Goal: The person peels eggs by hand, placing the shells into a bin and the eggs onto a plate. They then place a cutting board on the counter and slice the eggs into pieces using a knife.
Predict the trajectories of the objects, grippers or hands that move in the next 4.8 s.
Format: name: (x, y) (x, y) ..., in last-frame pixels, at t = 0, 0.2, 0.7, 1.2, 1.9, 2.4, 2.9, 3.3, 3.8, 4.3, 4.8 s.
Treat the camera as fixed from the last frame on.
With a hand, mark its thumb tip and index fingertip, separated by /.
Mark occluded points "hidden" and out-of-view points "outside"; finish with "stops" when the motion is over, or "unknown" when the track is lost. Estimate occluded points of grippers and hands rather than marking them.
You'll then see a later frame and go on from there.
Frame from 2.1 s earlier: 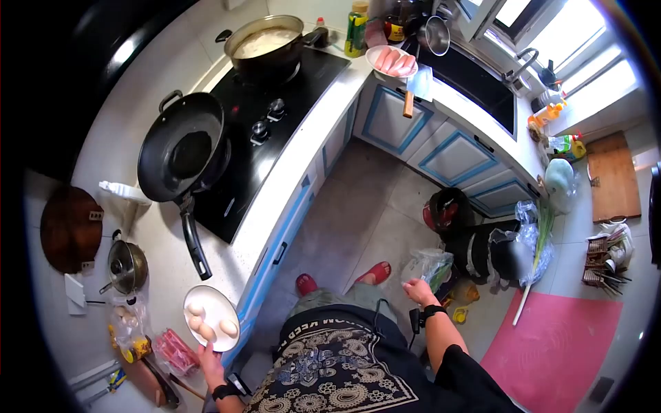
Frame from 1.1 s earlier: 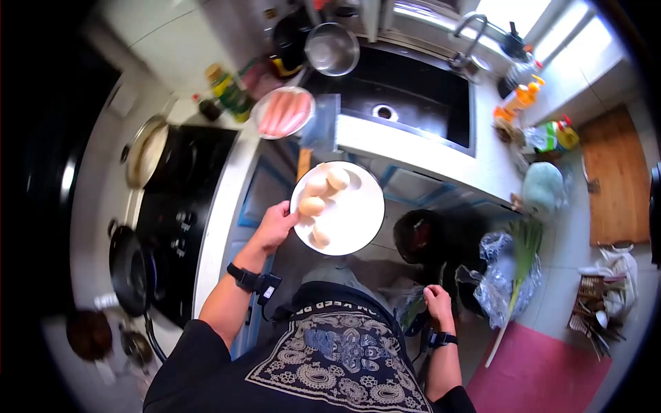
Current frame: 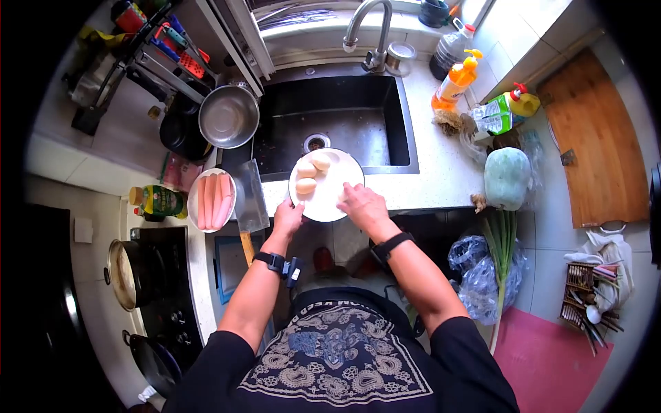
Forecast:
boiled egg: (343, 199) (340, 195) (333, 186) (344, 181) (405, 218) (426, 237) (434, 250) (431, 246) (435, 241) (438, 240) (442, 233)
left hand: (303, 203)/(303, 204) (298, 214)/(295, 210) (296, 217)/(293, 213) (313, 205)/(310, 194) (400, 228)/(407, 208) (416, 249)/(430, 227) (428, 257)/(440, 243) (427, 251)/(433, 238) (435, 247)/(438, 234) (440, 245)/(442, 231) (442, 238)/(441, 226)
right hand: (343, 204)/(348, 188) (342, 198)/(342, 182) (343, 194)/(333, 178) (345, 188)/(349, 170) (411, 228)/(410, 213) (432, 246)/(431, 235) (435, 253)/(436, 241) (438, 249)/(434, 244) (441, 244)/(436, 240) (442, 246)/(439, 236) (445, 240)/(442, 230)

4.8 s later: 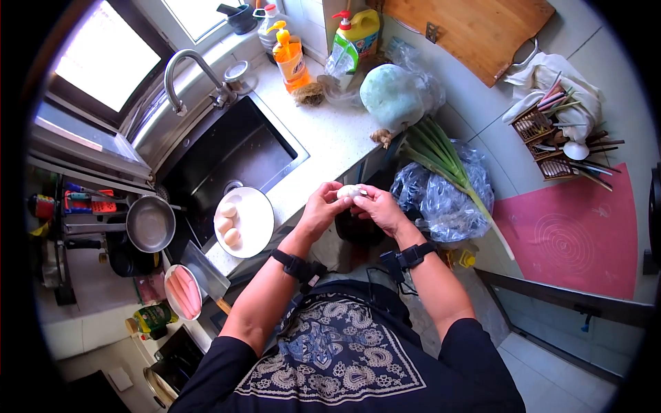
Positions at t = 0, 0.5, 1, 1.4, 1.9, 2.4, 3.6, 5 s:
boiled egg: (349, 193) (348, 194) (348, 192) (344, 196) (345, 201) (345, 198) (346, 202) (252, 225)
left hand: (350, 198)/(345, 187) (347, 197)/(344, 189) (343, 189)/(345, 185) (336, 192)/(346, 188) (339, 193)/(346, 186) (351, 206)/(350, 190) (343, 207)/(347, 195) (250, 226)/(242, 214)
right hand: (355, 198)/(350, 190) (355, 201)/(348, 192) (357, 199)/(351, 189) (361, 202)/(354, 192) (360, 201)/(361, 186) (349, 203)/(350, 190) (351, 208)/(350, 194) (362, 220)/(366, 206)

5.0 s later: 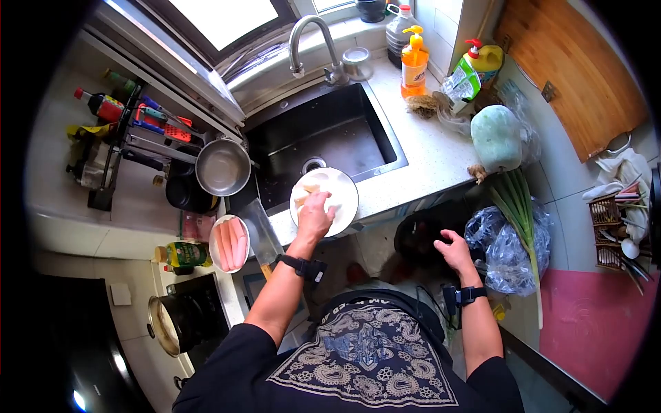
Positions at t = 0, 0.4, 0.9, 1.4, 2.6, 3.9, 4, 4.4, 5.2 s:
boiled egg: hidden (306, 208) (322, 209) (383, 210) (396, 222) hidden hidden (441, 208) (453, 215)
left hand: (331, 209)/(328, 194) (309, 220)/(303, 206) (329, 218)/(323, 201) (386, 221)/(387, 199) (400, 226)/(401, 210) (432, 198)/(428, 209) (431, 196)/(427, 208) (439, 201)/(439, 201) (445, 227)/(450, 207)
right hand: (436, 243)/(443, 231) (430, 248)/(436, 237) (414, 232)/(418, 221) (393, 209)/(389, 204) (404, 216)/(395, 219) (438, 201)/(427, 213) (437, 200)/(427, 213) (448, 197)/(429, 204) (456, 217)/(447, 209)

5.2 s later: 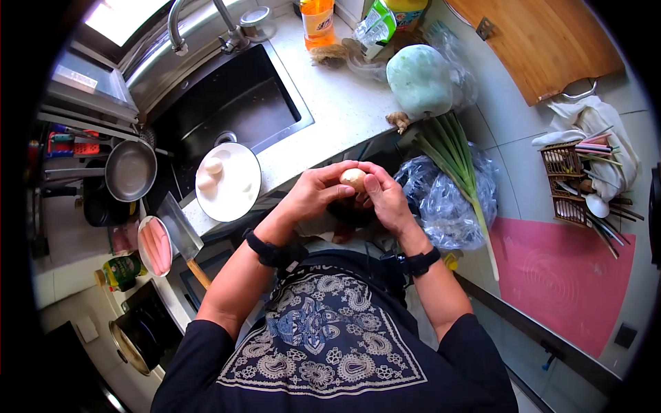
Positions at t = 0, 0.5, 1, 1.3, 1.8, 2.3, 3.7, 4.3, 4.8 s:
boiled egg: (353, 180) (356, 187) (353, 190) (354, 189) (355, 193) (351, 192) (343, 191) stops
left hand: (354, 192)/(358, 167) (354, 199)/(359, 175) (353, 199)/(359, 177) (356, 197)/(361, 175) (355, 200)/(361, 179) (354, 202)/(361, 181) (342, 192)/(349, 177) stops
right hand: (366, 178)/(356, 169) (362, 186)/(359, 173) (368, 188)/(362, 176) (369, 188)/(364, 175) (371, 189)/(367, 178) (361, 194)/(360, 186) (362, 192)/(357, 186) (356, 192)/(350, 185) (350, 190)/(346, 185)

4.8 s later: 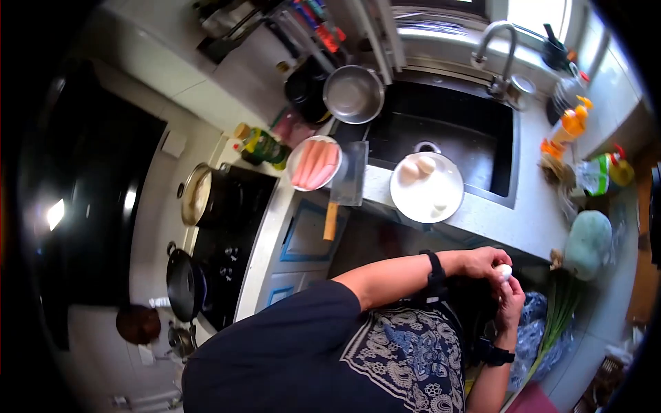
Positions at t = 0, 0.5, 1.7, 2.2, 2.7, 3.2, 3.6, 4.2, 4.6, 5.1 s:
boiled egg: (502, 273) (508, 265) (510, 270) (512, 268) (515, 268) (515, 268) (508, 261) (457, 189) (425, 195) (422, 205)
left hand: (502, 284)/(510, 268) (506, 269)/(515, 257) (513, 277)/(516, 270) (515, 271)/(518, 266) (517, 279)/(523, 270) (517, 277)/(522, 268) (511, 257)/(513, 251) (458, 186)/(457, 172) (429, 201)/(426, 186) (408, 179)/(416, 165)
right hand: (504, 279)/(502, 273) (508, 274)/(508, 265) (506, 282)/(502, 280) (515, 279)/(508, 275) (514, 277)/(513, 272) (518, 277)/(513, 272) (521, 279)/(517, 275) (502, 285)/(508, 278) (495, 282)/(500, 277) (492, 287)/(494, 282)

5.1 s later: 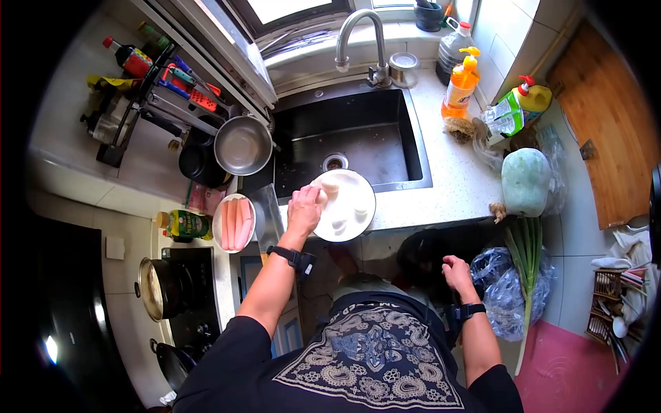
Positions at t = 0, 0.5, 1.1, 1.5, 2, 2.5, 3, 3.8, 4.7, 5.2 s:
boiled egg: (317, 194) (317, 198) (425, 242) (440, 257) (438, 256) (431, 206) (426, 207) (435, 206) (447, 199) (454, 196)
left hand: (317, 206)/(318, 190) (321, 209)/(314, 191) (416, 256)/(431, 235) (436, 271)/(447, 244) (434, 267)/(443, 244) (385, 241)/(387, 224) (376, 246)/(383, 237) (377, 251)/(383, 242) (383, 252)/(388, 242) (371, 234)/(380, 229)
right hand: (443, 265)/(444, 259) (450, 266)/(448, 263) (436, 252)/(434, 239) (439, 269)/(445, 242) (437, 268)/(442, 242) (430, 209)/(437, 191) (427, 215)/(429, 199) (430, 212)/(435, 197) (444, 201)/(450, 188) (451, 197)/(459, 187)

